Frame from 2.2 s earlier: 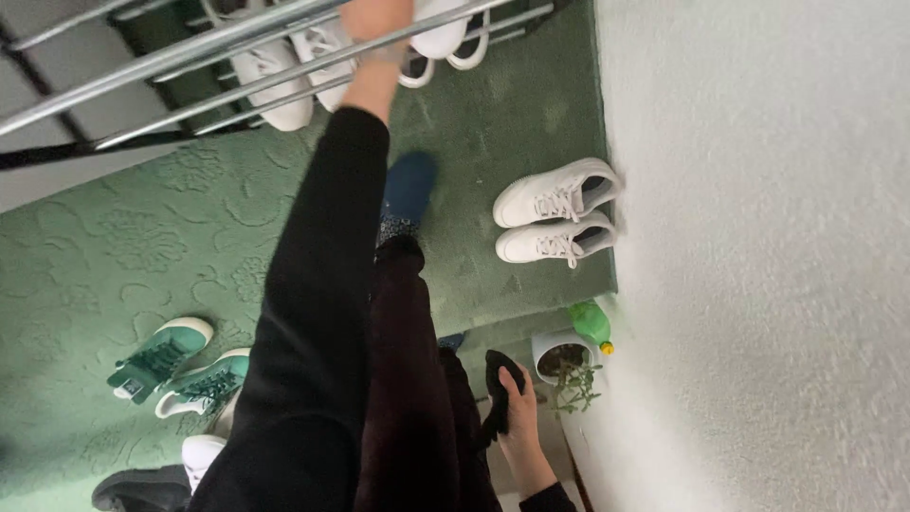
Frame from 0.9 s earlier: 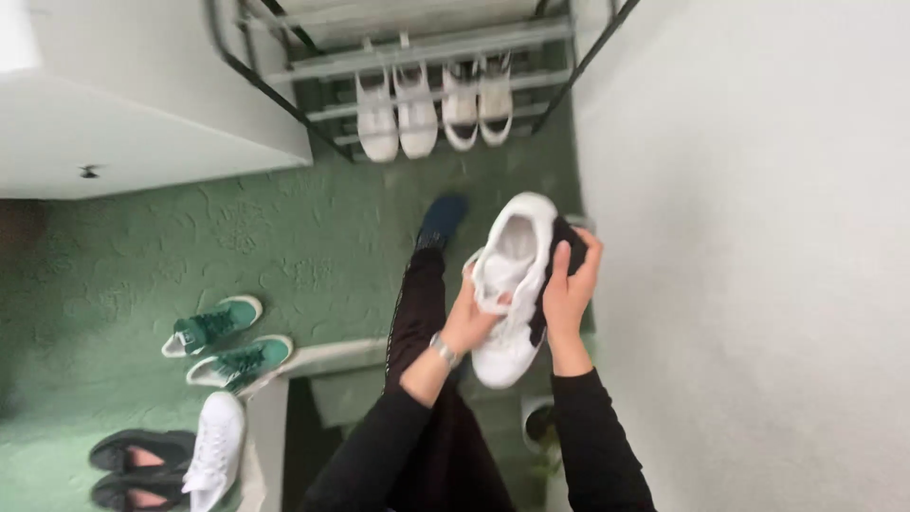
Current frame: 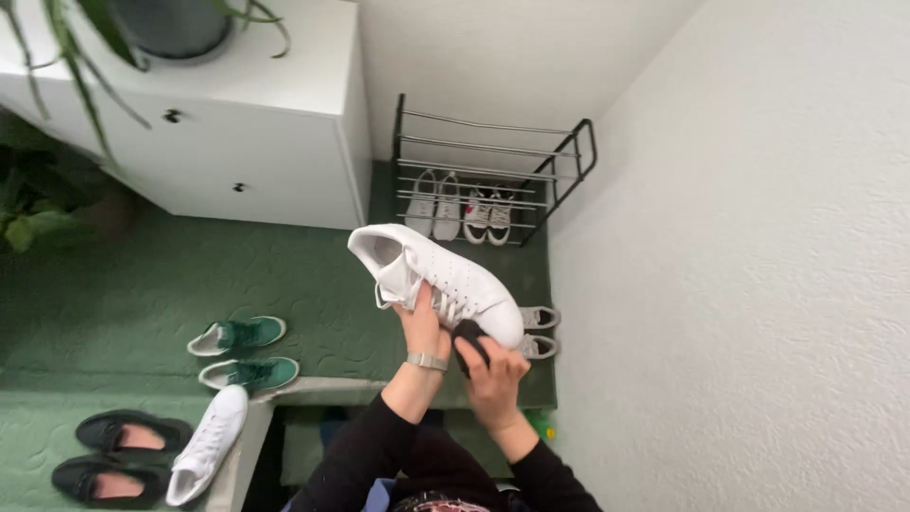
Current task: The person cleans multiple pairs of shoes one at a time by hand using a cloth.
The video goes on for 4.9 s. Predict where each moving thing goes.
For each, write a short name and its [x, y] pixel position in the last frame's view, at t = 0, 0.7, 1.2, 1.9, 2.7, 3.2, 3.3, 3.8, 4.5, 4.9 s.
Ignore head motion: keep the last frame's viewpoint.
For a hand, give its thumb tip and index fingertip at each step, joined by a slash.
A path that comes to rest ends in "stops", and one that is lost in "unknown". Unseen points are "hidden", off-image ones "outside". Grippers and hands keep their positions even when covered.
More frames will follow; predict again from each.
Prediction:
white leather sneaker: [438, 282] [283, 404] [246, 445] [324, 375] [295, 405] [252, 465] [251, 466] [242, 484] [253, 497] [221, 478]
black cloth: [471, 343] [302, 298] [342, 436] [377, 452] [341, 472] [274, 426] [295, 398] [326, 397] [310, 413] [270, 399]
left hand: [425, 277]/[393, 281] [292, 436]/[272, 389] [299, 435]/[316, 424] [340, 473]/[340, 471] [273, 445]/[278, 434] [289, 503]/[290, 503] [290, 501]/[286, 510] [273, 511]/outside [269, 496]/outside [233, 484]/[239, 504]
right hand: [474, 361]/[461, 340] [296, 302]/[298, 266] [336, 495]/[327, 401] [362, 432]/[384, 399] [326, 479]/[336, 433] [272, 415]/[253, 409] [290, 385]/[272, 381] [320, 391]/[315, 380] [306, 408]/[303, 401] [268, 399]/[265, 391]

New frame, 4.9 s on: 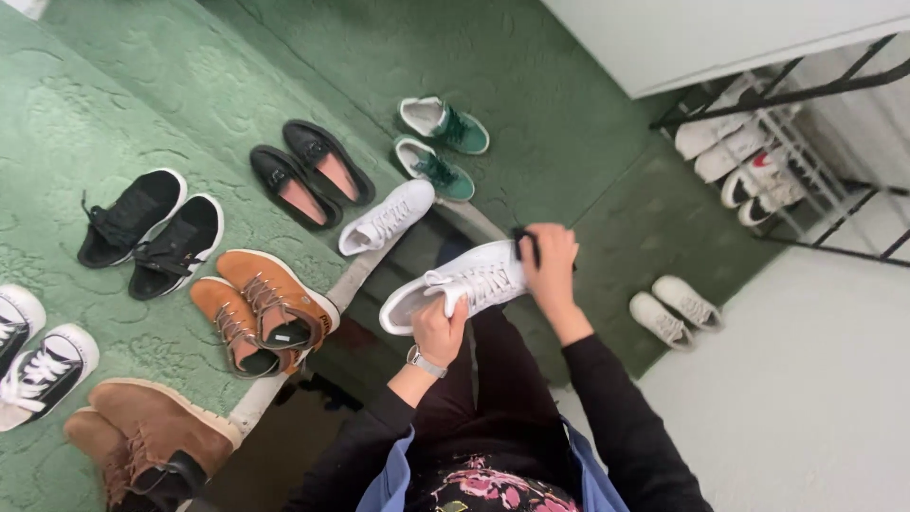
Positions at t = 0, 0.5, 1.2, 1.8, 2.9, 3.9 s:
white leather sneaker: [458, 286] [373, 257] [327, 223] [337, 180] [367, 164] [367, 164]
white leather sneaker: [387, 218] [387, 218] [383, 199] [402, 207] [399, 186] [399, 186]
black cloth: [526, 245] [444, 224] hidden hidden [408, 248] [595, 292]
left hand: [463, 299]/[454, 314] [353, 286]/[355, 285] [334, 252]/[323, 253] [348, 197]/[337, 198] [376, 246]/[359, 230] [577, 328]/[587, 294]
right hand: [524, 242]/[526, 233] [428, 220]/[439, 222] [381, 237]/[391, 242] [405, 234]/[415, 240] [389, 243]/[405, 252] [595, 287]/[603, 279]

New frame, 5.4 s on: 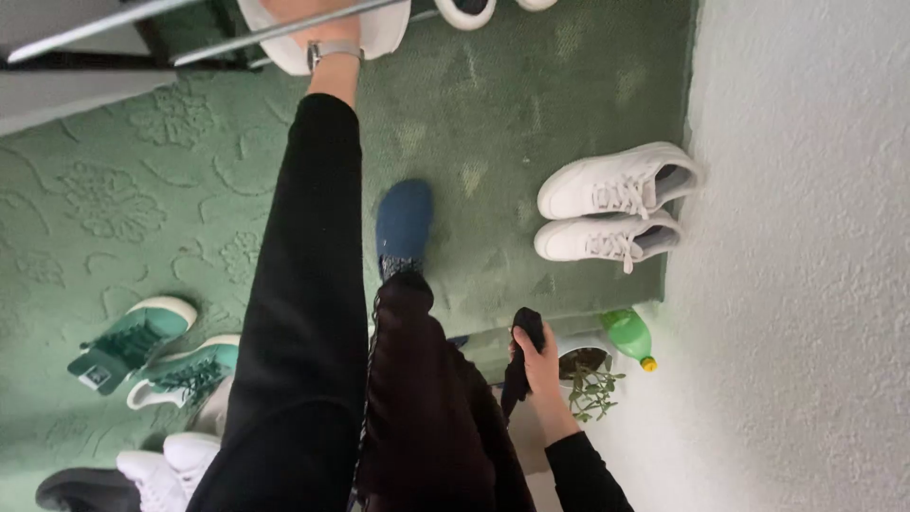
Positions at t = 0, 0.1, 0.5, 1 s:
pair of white sneakers with dark insoles: hidden [329, 26] [372, 63] [381, 64]

